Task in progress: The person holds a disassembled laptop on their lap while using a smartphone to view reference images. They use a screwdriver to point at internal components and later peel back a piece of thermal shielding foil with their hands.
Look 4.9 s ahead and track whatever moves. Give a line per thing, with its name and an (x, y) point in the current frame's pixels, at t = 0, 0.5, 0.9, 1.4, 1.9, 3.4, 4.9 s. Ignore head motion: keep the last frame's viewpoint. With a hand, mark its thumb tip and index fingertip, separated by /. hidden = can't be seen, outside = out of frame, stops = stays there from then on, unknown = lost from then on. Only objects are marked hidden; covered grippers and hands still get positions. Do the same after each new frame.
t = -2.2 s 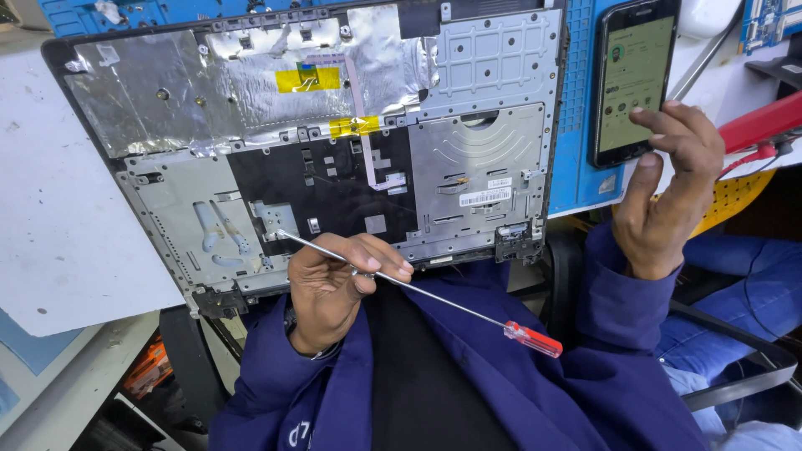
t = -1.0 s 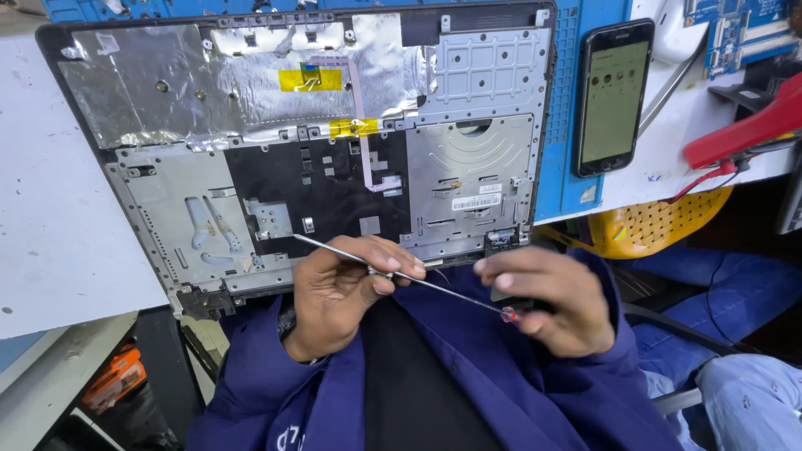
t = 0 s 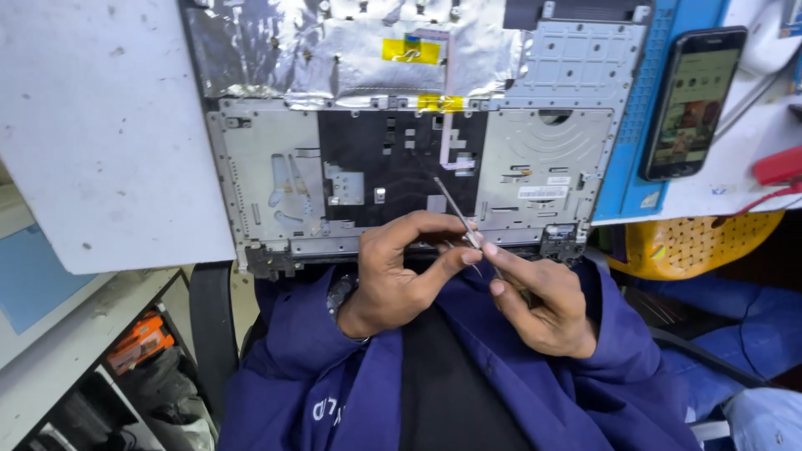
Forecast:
long screwdriver with red handle: (479, 244) (470, 237) (438, 233) (442, 230) (414, 194) (410, 181) (410, 181)
black smartphone: (693, 104) (693, 104) (693, 104) (693, 104) (695, 104) (541, 259) (630, 251)
left hand: (482, 248)/(471, 221) (483, 246)/(486, 224) (422, 232)/(421, 218) (423, 233)/(415, 217) (379, 224)/(333, 153) (576, 277)/(607, 198) (655, 255)/(694, 200)
right hand: (499, 283)/(492, 250) (507, 280)/(488, 247) (638, 224)/(625, 199) (728, 183)/(753, 184) (639, 156)/(749, 106) (532, 322)/(542, 257) (605, 323)/(606, 251)

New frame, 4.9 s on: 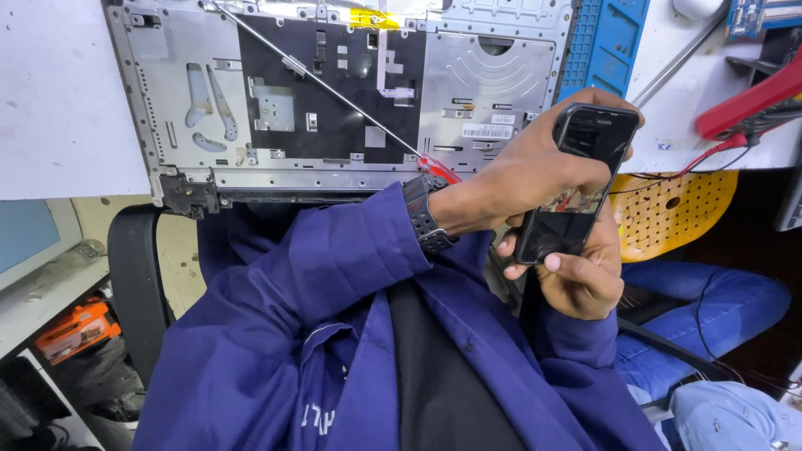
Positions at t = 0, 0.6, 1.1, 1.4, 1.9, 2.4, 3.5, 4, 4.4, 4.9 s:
right hand: (550, 261)/(552, 190) (549, 256)/(556, 188) (548, 256)/(554, 188) (546, 256)/(552, 190) (547, 258)/(559, 188) stops

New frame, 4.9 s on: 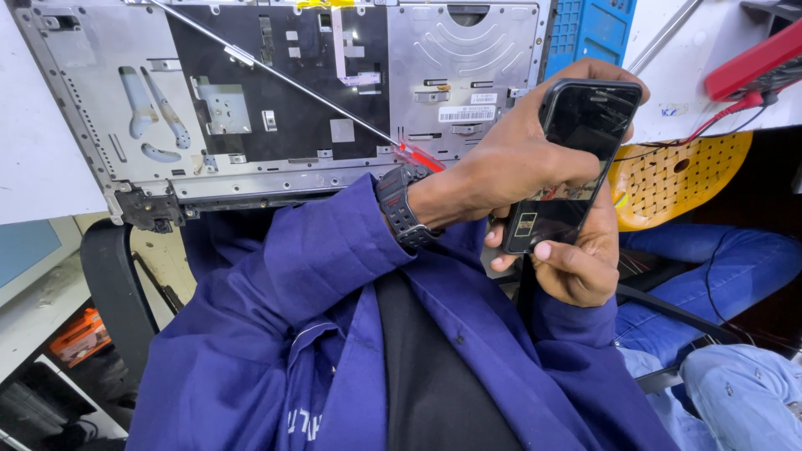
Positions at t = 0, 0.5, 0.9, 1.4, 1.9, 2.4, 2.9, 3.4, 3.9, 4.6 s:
black smartphone: (571, 168) (570, 168) (570, 166) (576, 170) (659, 26) (649, 44) stops
left hand: (594, 170)/(636, 99) (594, 171)/(634, 98) (593, 170)/(636, 99) (591, 175)/(622, 75) (351, 186)/(261, 87) unknown
right hand: (541, 248)/(556, 172) (536, 247)/(554, 173) (536, 246)/(560, 169) (565, 252)/(575, 154) (739, 26)/(681, 30) (693, 100)/(690, 81) (671, 133)/(683, 129) (674, 107)/(688, 108) (687, 96)/(704, 106) (680, 127)/(699, 106)

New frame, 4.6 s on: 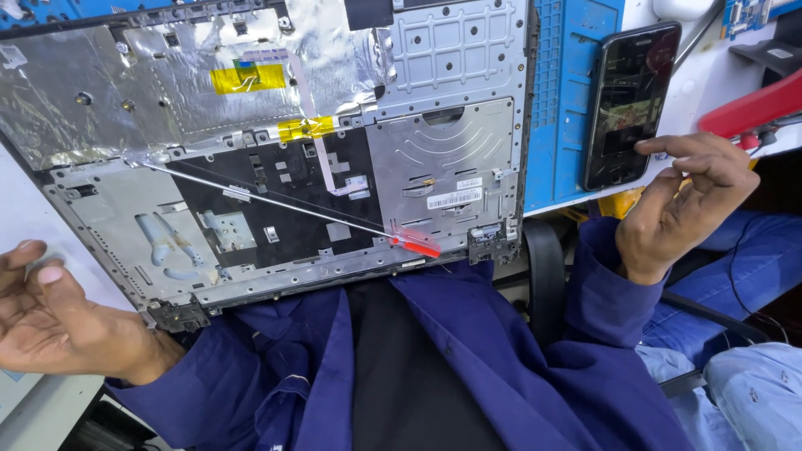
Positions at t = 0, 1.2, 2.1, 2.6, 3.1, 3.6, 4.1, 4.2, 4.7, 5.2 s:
left hand: (51, 263)/(13, 260) (55, 268)/(18, 267) (53, 267)/(28, 261) (53, 268)/(28, 264) (49, 271)/(17, 270) (50, 269)/(31, 260) (51, 271)/(31, 266) (52, 270)/(34, 268) (53, 272)/outside (50, 272)/outside
right hand: (672, 180)/(687, 171) (675, 137)/(688, 133) (677, 153)/(688, 141) (680, 148)/(689, 140) (645, 126)/(660, 128) (684, 174)/(703, 188) (668, 171)/(685, 175) (668, 171)/(683, 174) (675, 182)/(706, 173) (656, 137)/(676, 122)

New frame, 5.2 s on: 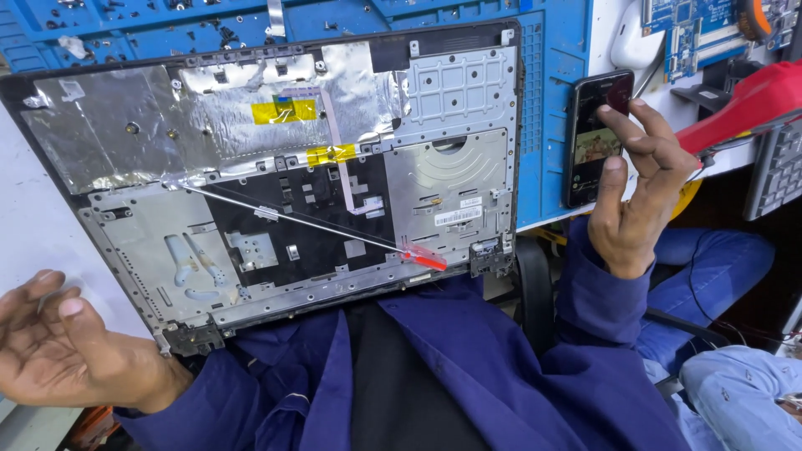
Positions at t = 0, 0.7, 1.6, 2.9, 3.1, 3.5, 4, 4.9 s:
left hand: (69, 294)/(18, 292) (66, 292)/(9, 287) (292, 290)/(303, 269) (329, 252)/(348, 247) stops
right hand: (621, 158)/(635, 146) (628, 165)/(646, 158) (528, 233)/(554, 225) (640, 147)/(649, 128) (656, 169)/(670, 152) (622, 220)/(628, 216) (633, 202)/(642, 201) (633, 199)/(637, 186)

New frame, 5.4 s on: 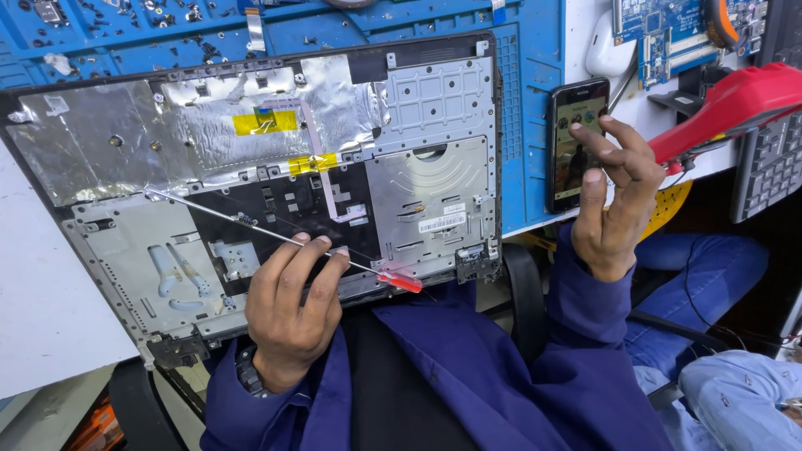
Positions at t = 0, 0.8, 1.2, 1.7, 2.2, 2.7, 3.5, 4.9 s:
right hand: (601, 170)/(608, 156) (625, 181)/(642, 168) (645, 193)/(646, 185) (628, 169)/(640, 157) (643, 226)/(632, 190) (628, 192)/(627, 168) (604, 140)/(605, 136) (578, 181)/(595, 125)

